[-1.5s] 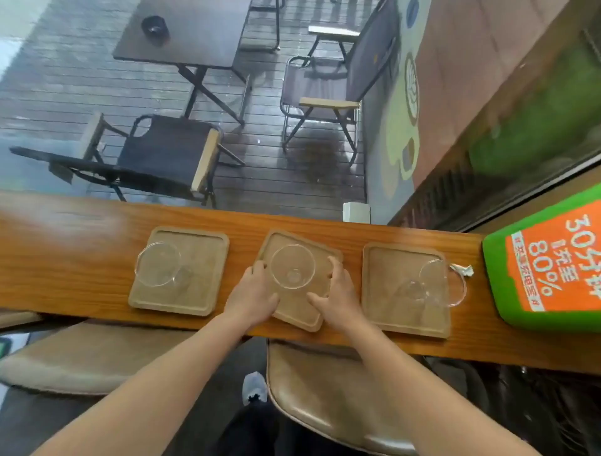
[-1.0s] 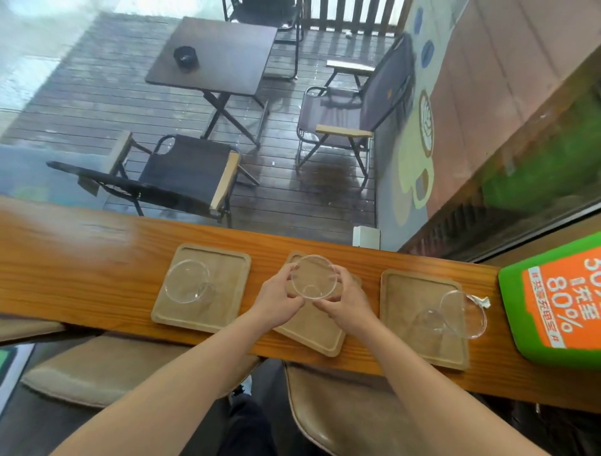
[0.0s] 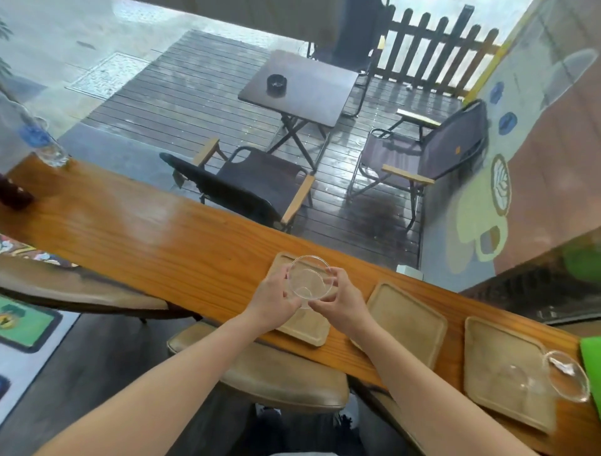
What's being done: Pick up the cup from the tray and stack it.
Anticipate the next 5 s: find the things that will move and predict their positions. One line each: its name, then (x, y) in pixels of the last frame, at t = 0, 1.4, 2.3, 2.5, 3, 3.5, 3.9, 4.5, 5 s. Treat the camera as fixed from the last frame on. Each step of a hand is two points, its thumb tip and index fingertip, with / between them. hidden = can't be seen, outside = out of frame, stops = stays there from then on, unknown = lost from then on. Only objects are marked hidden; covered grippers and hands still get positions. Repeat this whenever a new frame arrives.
clear plastic cup: (549, 378) (549, 378) (549, 378) (549, 378) (549, 374) (532, 357) (424, 301) (314, 269) (321, 280)
left hand: (303, 297)/(298, 264) (303, 283)/(305, 261) (537, 384)/(541, 376) (543, 385)/(546, 377) (537, 384)/(541, 351) (525, 370)/(524, 335) (415, 317)/(417, 285) (301, 285)/(302, 249) (309, 294)/(311, 259)
right hand: (307, 302)/(325, 267) (344, 303)/(359, 281) (558, 420)/(560, 415) (565, 421)/(566, 416) (547, 394)/(574, 382) (530, 368)/(555, 356) (420, 320)/(441, 294) (314, 292)/(333, 256) (320, 301)/(341, 266)

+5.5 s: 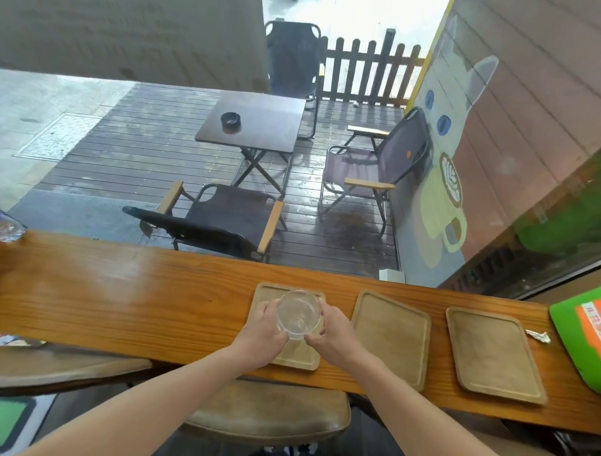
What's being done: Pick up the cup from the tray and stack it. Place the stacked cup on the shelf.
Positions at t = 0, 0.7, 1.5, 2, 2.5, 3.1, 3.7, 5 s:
clear plastic cup: (298, 318) (292, 325) (300, 317) (451, 337) outside hidden hidden hidden
clear plastic cup: (299, 314) (292, 323) (300, 315) (458, 337) outside hidden hidden hidden
clear plastic cup: (298, 321) (292, 328) (300, 320) (449, 340) outside hidden hidden hidden
left hand: (291, 327)/(285, 295) (280, 340)/(282, 308) (303, 335)/(298, 299) (454, 368)/(451, 321) outside unknown
right hand: (302, 332)/(302, 304) (297, 342)/(315, 306) (290, 332)/(307, 303) (432, 357)/(464, 334) outside unknown

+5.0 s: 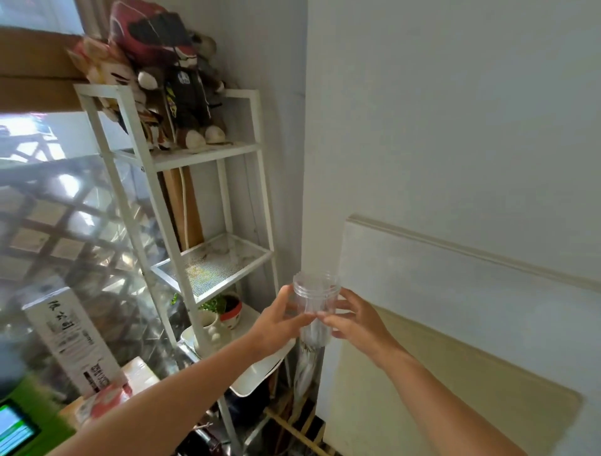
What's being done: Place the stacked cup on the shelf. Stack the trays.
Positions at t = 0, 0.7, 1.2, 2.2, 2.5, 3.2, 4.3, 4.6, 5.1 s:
clear plastic cup: (316, 304) (224, 256) (231, 265) (250, 332) (250, 333) (249, 338) hidden hidden hidden
clear plastic cup: (316, 299) (224, 252) (231, 263) (250, 331) (250, 332) (249, 337) hidden hidden hidden
clear plastic cup: (316, 310) (226, 260) (232, 270) (250, 333) (250, 334) (249, 339) hidden hidden hidden
left hand: (315, 314)/(306, 289) (229, 260)/(215, 246) (233, 272)/(225, 260) (249, 339)/(238, 324) (249, 338)/(238, 329) (242, 344)/(237, 337) (176, 366)/(169, 369) outside unknown
right hand: (315, 316)/(323, 288) (223, 256)/(227, 242) (230, 274)/(233, 257) (256, 337)/(258, 323) (257, 340)/(259, 326) (258, 347)/(259, 331) (202, 353)/(209, 349) outside unknown

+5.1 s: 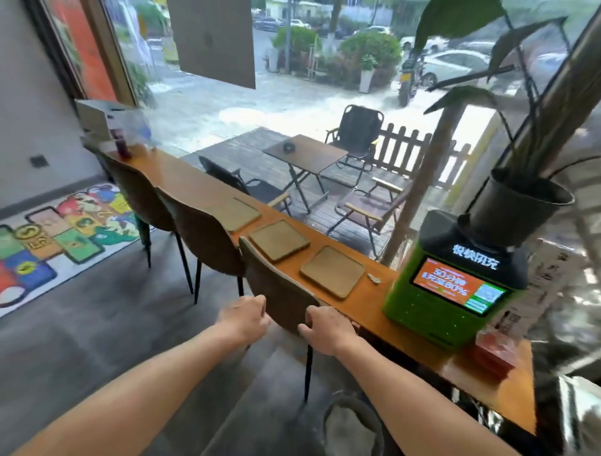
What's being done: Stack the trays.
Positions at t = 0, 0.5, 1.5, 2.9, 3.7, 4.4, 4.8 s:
square wooden tray: (279, 241) (279, 241) (279, 241) (255, 219) (233, 211) stops
left hand: (269, 311)/(264, 316) (267, 247)/(262, 249) (259, 216)/(257, 213) (248, 204)/(246, 206) (222, 203)/(218, 205) (222, 200)/(220, 201) (254, 205)/(251, 205)
right hand: (297, 322)/(306, 323) (278, 255)/(285, 257) (280, 223)/(288, 226) (267, 223)/(271, 235) (243, 211)/(249, 220) (239, 210)/(249, 220) (265, 209)/(265, 215)

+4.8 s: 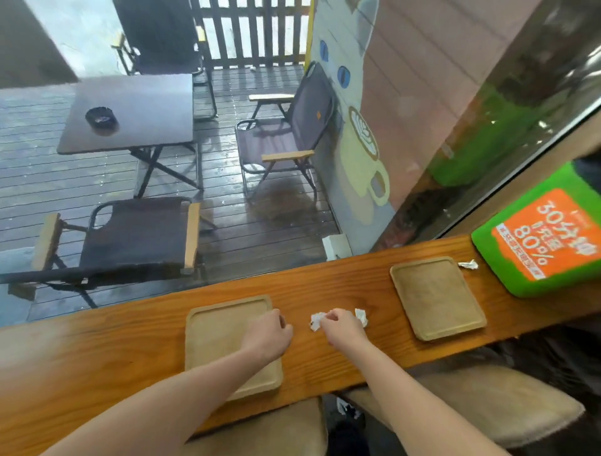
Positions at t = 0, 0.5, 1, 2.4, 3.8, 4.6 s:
square wooden tray: (437, 297) (437, 297) (439, 297) (380, 310) (239, 346) (236, 346)
left hand: (288, 321)/(285, 326) (427, 309)/(423, 309) (420, 311)/(408, 305) (364, 306)/(348, 307) (210, 351)/(199, 352) (192, 365)/(189, 361)
right hand: (324, 317)/(322, 320) (459, 307)/(463, 315) (473, 302)/(476, 299) (410, 305)/(419, 313) (267, 346)/(286, 347) (262, 356)/(275, 347)

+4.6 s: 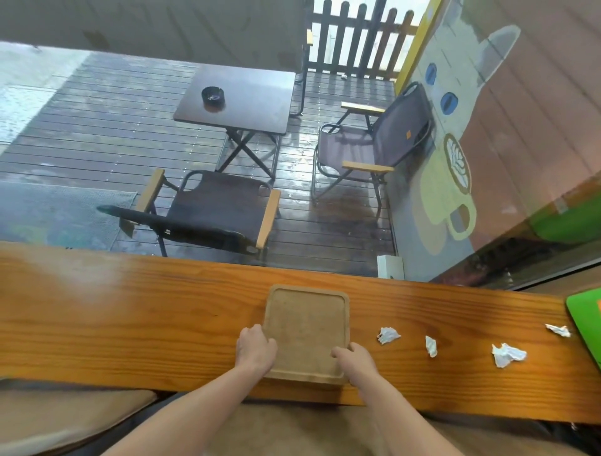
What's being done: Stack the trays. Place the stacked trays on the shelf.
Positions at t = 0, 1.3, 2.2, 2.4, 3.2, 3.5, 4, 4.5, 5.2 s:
square wooden tray: (306, 338) (325, 327) outside outside outside outside outside outside outside
square wooden tray: (306, 333) (326, 320) outside outside outside outside outside outside outside
square wooden tray: (306, 342) (324, 332) outside outside outside outside outside outside outside
left hand: (269, 336)/(264, 332) (309, 307)/(285, 301) (524, 395)/(484, 404) outside unknown
right hand: (333, 350)/(342, 346) (346, 331)/(364, 329) outside outside unknown

